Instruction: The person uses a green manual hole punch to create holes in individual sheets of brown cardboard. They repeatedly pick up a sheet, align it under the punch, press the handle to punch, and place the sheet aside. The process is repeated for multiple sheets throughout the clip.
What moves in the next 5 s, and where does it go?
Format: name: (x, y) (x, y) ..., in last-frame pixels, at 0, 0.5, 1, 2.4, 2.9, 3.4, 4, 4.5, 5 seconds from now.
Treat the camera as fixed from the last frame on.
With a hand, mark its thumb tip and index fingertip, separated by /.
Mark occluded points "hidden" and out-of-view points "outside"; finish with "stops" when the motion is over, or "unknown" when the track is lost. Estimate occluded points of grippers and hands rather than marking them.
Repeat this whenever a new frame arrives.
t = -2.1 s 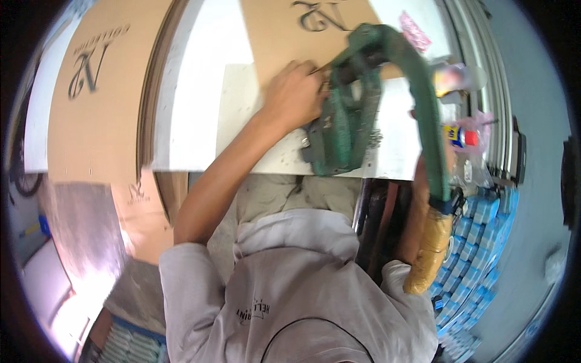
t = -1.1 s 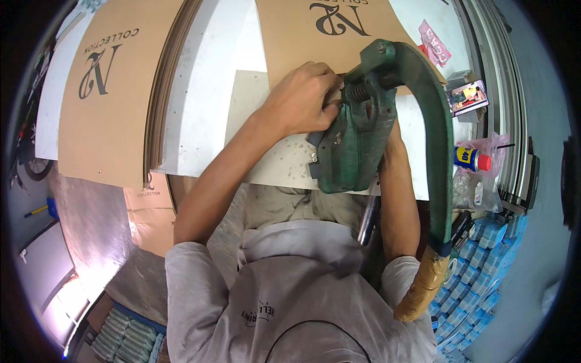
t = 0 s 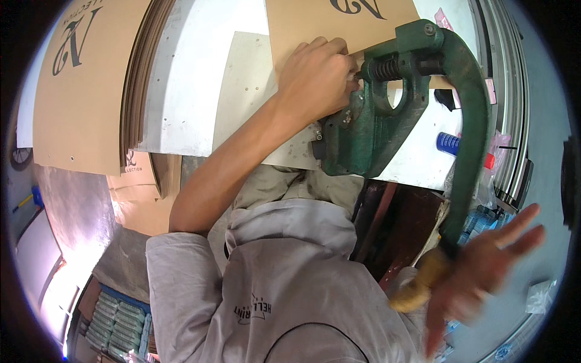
brown paper bag with printed logo: (343, 20) (338, 13) outside (96, 48) (105, 44) (96, 48) (94, 51) (88, 53) (89, 31)
stack of brown paper bags: (89, 59) (89, 59) (89, 59) (89, 59) (112, 47) (108, 44) (104, 52) (99, 59) (106, 36)
left hand: (347, 81)/(350, 66) (349, 77)/(348, 64) (298, 6)/(297, 3) (50, 158)/(50, 177) unknown
right hand: (422, 265)/(442, 205) (518, 243)/(515, 149) (416, 122)/(412, 111) (304, 261)/(299, 244) outside outside (104, 48)/(165, 26) (250, 196)/(261, 149) (413, 148)/(414, 142)

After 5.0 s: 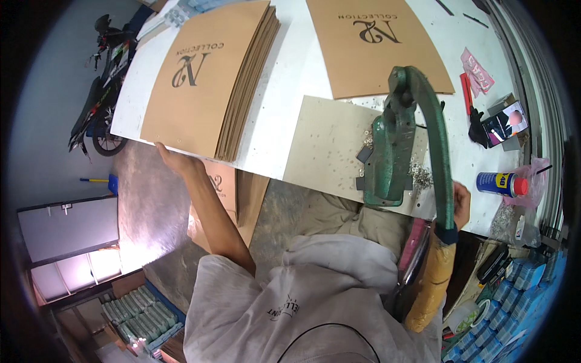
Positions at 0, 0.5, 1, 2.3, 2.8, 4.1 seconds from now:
brown paper bag with printed logo: (198, 74) (200, 66) (199, 68) (199, 70) (202, 86) (202, 86)
left hand: (157, 144)/(161, 134) (243, 66)/(222, 54) (245, 49)/(232, 52) (246, 65)/(235, 63) (148, 149)/(151, 144) (362, 96)/(357, 72)
right hand: (446, 187)/(447, 182) (432, 143)/(439, 136) (430, 145)/(435, 139) (428, 145)/(432, 141) (435, 146)/(433, 143) (424, 169)/(422, 159)

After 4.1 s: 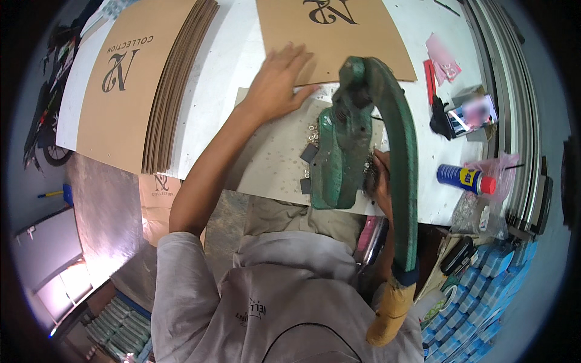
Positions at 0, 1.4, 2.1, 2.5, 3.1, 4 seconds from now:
brown paper bag with printed logo: (334, 29) (313, 37) (318, 29) (297, 66) (303, 75) (293, 71)
green lever punch press: (363, 145) (363, 145) (363, 145) (363, 145) (363, 145) (343, 149)
left hand: (310, 84)/(304, 56) (315, 73)/(324, 70) (312, 53)/(319, 49) (312, 110)/(325, 104) (334, 126)/(331, 119) (327, 123)/(328, 112)
right hand: (379, 163)/(377, 153) (379, 113)/(375, 116) (356, 73)/(361, 86) (368, 110)/(362, 102) (366, 125)/(361, 118) (314, 280)/(322, 217)

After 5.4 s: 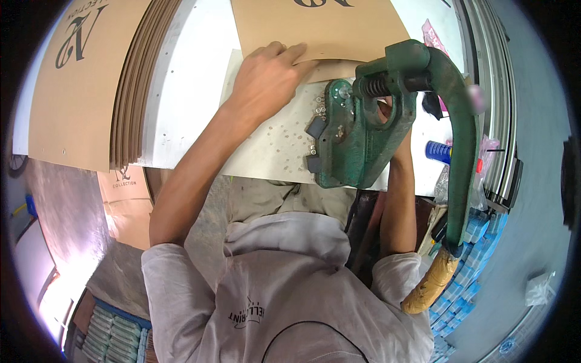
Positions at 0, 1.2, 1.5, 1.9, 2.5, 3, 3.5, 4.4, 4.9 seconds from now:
brown paper bag with printed logo: (320, 23) outside (310, 6) (309, 18) stops
red utility knife: hidden (427, 46) (423, 92) (402, 105) (404, 102) (416, 114) hidden hidden hidden
left hand: (292, 73)/(308, 63) (265, 65)/(282, 51) (275, 64)/(292, 50) (284, 61)/(296, 49) (286, 59)/(296, 49) (287, 55)/(292, 46) (290, 57)/(299, 48) (291, 57)/(299, 48) (286, 57)/(298, 48)
right hand: (367, 106)/(368, 104) (418, 55)/(424, 53) (426, 82)/(423, 71) (399, 99)/(396, 87) (389, 96)/(393, 91) (412, 103)/(408, 94) (405, 92)/(412, 91) (359, 105)/(358, 90) (359, 107)/(360, 94)

